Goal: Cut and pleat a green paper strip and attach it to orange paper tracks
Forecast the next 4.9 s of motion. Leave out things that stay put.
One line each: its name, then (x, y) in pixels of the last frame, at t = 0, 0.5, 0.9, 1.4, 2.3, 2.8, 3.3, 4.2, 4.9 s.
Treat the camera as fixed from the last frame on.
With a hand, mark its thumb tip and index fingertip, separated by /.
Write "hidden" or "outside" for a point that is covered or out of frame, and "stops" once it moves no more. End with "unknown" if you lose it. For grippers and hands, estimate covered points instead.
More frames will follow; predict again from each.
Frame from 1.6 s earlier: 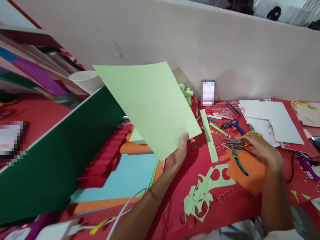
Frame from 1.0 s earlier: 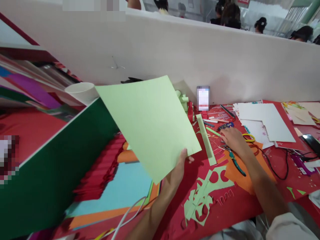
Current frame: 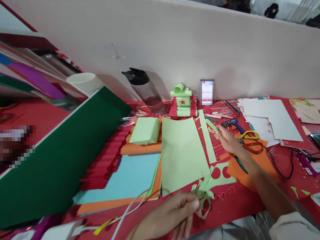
light green paper sheet: (182, 152) (182, 152) (182, 152) (182, 151) (183, 149) (181, 140) (184, 134) (181, 134) (179, 133)
green pen: (213, 127) (206, 123) (201, 127) (204, 136) (203, 139) (207, 137) (205, 136) (208, 144) (207, 146)
left hand: (202, 195)/(199, 217) (205, 140)/(203, 135) (195, 138)/(193, 137) (173, 143)/(172, 143) (172, 137)/(171, 137) (163, 134)/(159, 132) (191, 149)/(192, 150) (191, 146)/(191, 147) (190, 147)/(190, 148)
right hand: (215, 131)/(214, 135) (204, 127)/(202, 131) (199, 129)/(196, 131) (195, 138)/(195, 138) (197, 136)/(193, 136) (200, 138)/(201, 133) (202, 137)/(199, 131) (202, 149)/(203, 149) (204, 151)/(204, 152)

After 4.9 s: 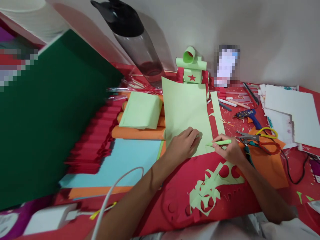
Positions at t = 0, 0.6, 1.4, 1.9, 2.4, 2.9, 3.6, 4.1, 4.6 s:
light green paper sheet: (187, 119) (187, 119) (187, 119) (187, 119) (188, 121) (188, 122) (188, 123) (188, 125) (188, 126)
green pen: (220, 143) (220, 142) (220, 139) (219, 139) (220, 137) (219, 139) (219, 137) stops
left hand: (198, 137)/(197, 138) (198, 137)/(197, 138) (198, 138)/(199, 137) (198, 138)/(199, 137) (197, 139)/(200, 129) (197, 141)/(199, 130) (197, 140)/(199, 130) (197, 141)/(200, 132) (198, 140)/(200, 139)
right hand: (215, 146)/(215, 146) (214, 145)/(214, 146) (215, 140)/(215, 139) (214, 141)/(214, 141) (216, 137)/(215, 136) (214, 139)/(214, 140) (214, 138)/(213, 137) stops

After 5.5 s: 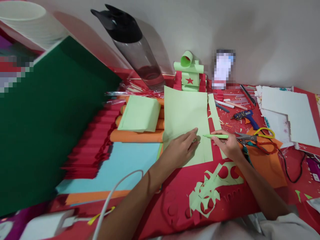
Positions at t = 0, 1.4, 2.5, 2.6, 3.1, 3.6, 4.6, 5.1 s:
light green paper sheet: (187, 128) (187, 131) (188, 135) (188, 135) (188, 135) (188, 138) (188, 142) (188, 142)
green pen: (217, 136) (216, 135) (218, 136) (217, 136) (217, 136) (216, 133) (216, 130) (215, 130)
left hand: (196, 142)/(200, 134) (195, 145)/(198, 136) (196, 145)/(199, 136) (196, 145)/(200, 136) (196, 144)/(199, 136) (196, 144)/(199, 138) (195, 146)/(198, 142) (195, 145)/(198, 142)
right hand: (213, 138)/(211, 136) (212, 137)/(210, 135) (214, 136)/(211, 135) (213, 136)/(211, 134) (213, 135)/(211, 134) (212, 135)/(211, 131) (212, 130)/(211, 128) (212, 130)/(211, 129)

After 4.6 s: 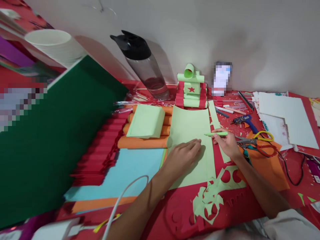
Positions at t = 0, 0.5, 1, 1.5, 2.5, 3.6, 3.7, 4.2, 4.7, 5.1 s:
light green paper sheet: (190, 147) (191, 147) (191, 147) (191, 150) (191, 151) (190, 155) (190, 155) (190, 158) stops
right hand: (213, 135)/(212, 133) (213, 135)/(212, 134) (212, 136)/(212, 134) (213, 132)/(211, 131) (212, 134)/(212, 133) (213, 132)/(211, 131) (213, 133)/(211, 131) (212, 127)/(211, 127) stops

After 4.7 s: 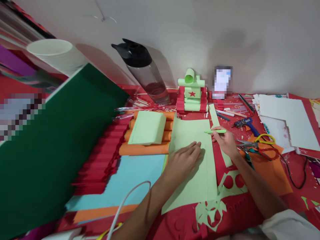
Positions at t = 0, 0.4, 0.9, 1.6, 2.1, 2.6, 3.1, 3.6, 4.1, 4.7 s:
green pen: (216, 132) (217, 132) (215, 131) (215, 130) (215, 127) stops
left hand: (198, 154)/(202, 149) (198, 154)/(201, 149) (195, 157)/(201, 151) (194, 157)/(201, 151) (193, 158)/(200, 151) (193, 158)/(200, 152) (193, 158)/(200, 151) (193, 159)/(199, 152) (194, 157)/(199, 154) (196, 156)/(198, 155)
right hand: (213, 132)/(212, 132) (213, 131)/(212, 133) (212, 130)/(210, 130) (212, 130)/(211, 131) (211, 126)/(210, 126) (210, 127)/(209, 127) (211, 126)/(209, 126) (211, 126)/(209, 125) (211, 126)/(209, 124) (212, 126)/(211, 128)

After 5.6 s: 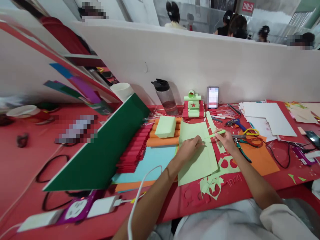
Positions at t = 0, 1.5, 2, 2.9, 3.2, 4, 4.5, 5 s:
light green paper sheet: (196, 151) (196, 151) (196, 151) (196, 151) (196, 151) (199, 151) (203, 133) (220, 115)
green pen: (217, 134) (214, 140) (214, 140) hidden hidden hidden hidden hidden
left hand: (202, 143)/(200, 143) (207, 142)/(209, 141) (206, 142)/(208, 142) (200, 142)/(201, 139) (202, 143)/(202, 143) (191, 141)/(192, 139) (190, 131)/(190, 127) (210, 148)/(211, 136)
right hand: (215, 134)/(214, 134) (211, 143)/(212, 141) (210, 143)/(210, 141) (221, 137)/(217, 134) (219, 139)/(216, 133) (211, 147)/(209, 144) (218, 135)/(216, 127) (231, 125)/(229, 122)

